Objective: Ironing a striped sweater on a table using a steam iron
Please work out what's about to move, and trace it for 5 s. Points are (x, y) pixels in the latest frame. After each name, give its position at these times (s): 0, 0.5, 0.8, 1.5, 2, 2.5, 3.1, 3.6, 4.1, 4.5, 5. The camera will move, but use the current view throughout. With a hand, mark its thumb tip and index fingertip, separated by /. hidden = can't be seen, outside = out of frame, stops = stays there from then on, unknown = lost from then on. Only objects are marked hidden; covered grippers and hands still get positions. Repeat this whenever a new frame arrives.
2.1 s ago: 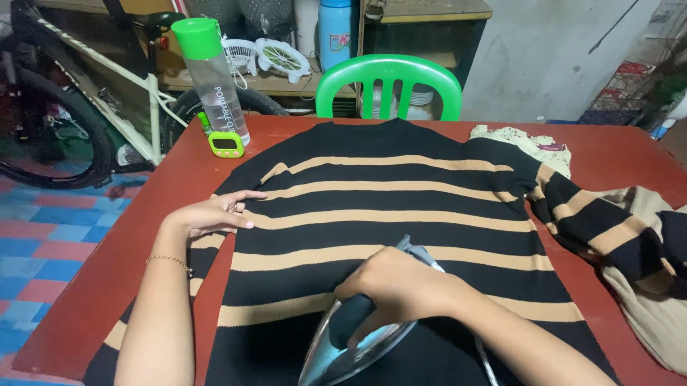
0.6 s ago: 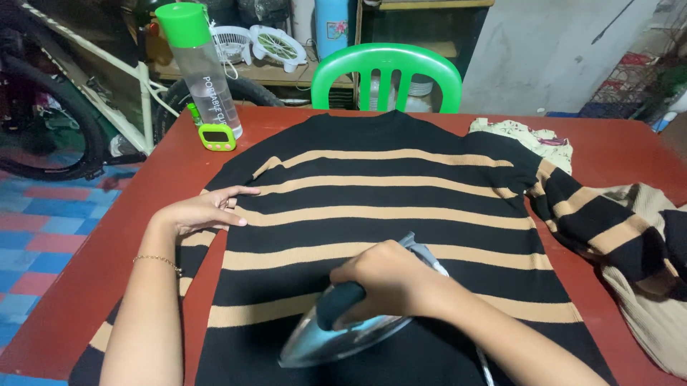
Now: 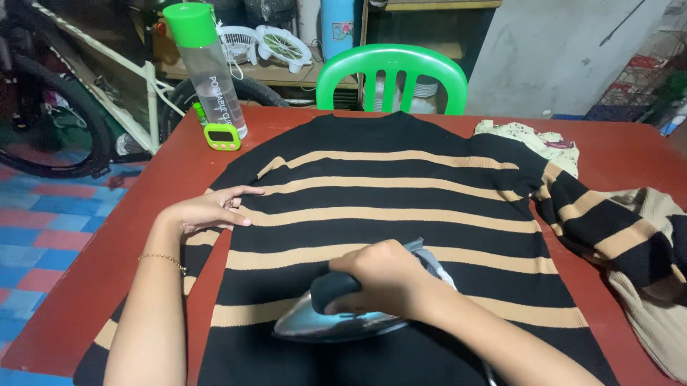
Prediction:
blue and silver steam iron: (360, 305) (361, 307) (364, 313) (362, 309) (364, 308) (375, 290) (380, 310) (384, 273) (408, 252) (405, 277) (413, 274)
right hand: (333, 312)/(346, 289) (335, 314)/(348, 291) (345, 328)/(359, 301) (344, 325)/(356, 303) (354, 318)/(345, 293) (361, 292)/(358, 266) (368, 334)/(364, 298) (361, 276)/(362, 242) (383, 243)/(394, 219) (397, 286)/(390, 262) (400, 276)/(404, 255)

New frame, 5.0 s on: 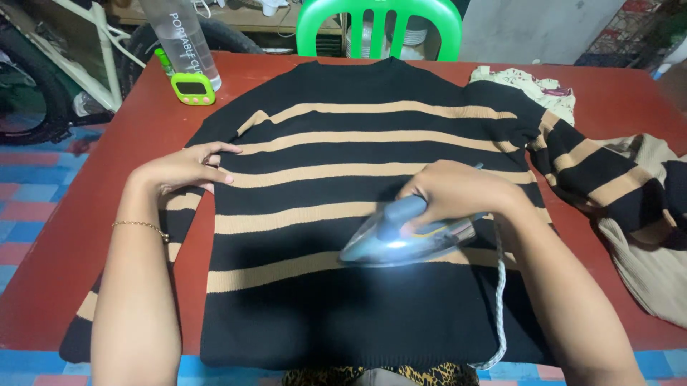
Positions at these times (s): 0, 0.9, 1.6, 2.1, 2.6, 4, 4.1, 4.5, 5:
blue and silver steam iron: (412, 228) (432, 179) (424, 192) (418, 176) (415, 158) (414, 159) (412, 159) (408, 179) (414, 192)
left hand: (233, 183)/(238, 149) (203, 176)/(217, 145) (213, 176)/(222, 150) (396, 246)/(400, 224) (411, 299)/(429, 250) (384, 230)/(385, 221) (352, 181)/(348, 172) (303, 169)/(293, 146) (301, 162)/(291, 142)
right hand: (399, 231)/(402, 210) (404, 169)/(426, 153) (409, 187)/(419, 170) (397, 165)/(413, 145) (390, 141)/(414, 128) (379, 149)/(402, 124) (380, 147)/(396, 118) (382, 181)/(393, 154) (393, 200)/(402, 167)

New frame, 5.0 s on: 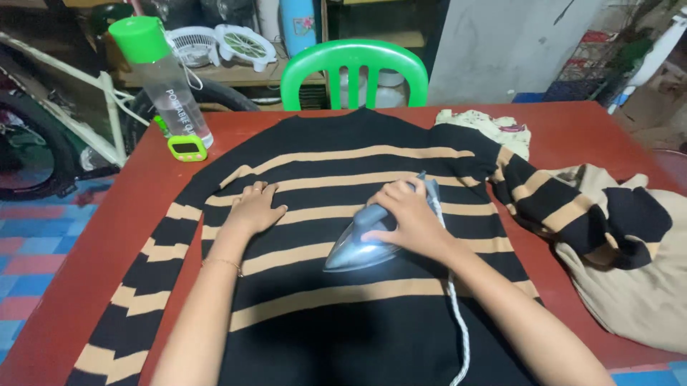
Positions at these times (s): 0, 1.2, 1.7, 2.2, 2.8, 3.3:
blue and silver steam iron: (381, 229) (399, 247) (405, 254) (408, 262) (413, 266) (414, 273)
right hand: (363, 238)/(369, 208) (395, 266)/(388, 230) (406, 276)/(392, 239) (411, 285)/(396, 251) (421, 289)/(399, 261) (426, 297)/(407, 274)

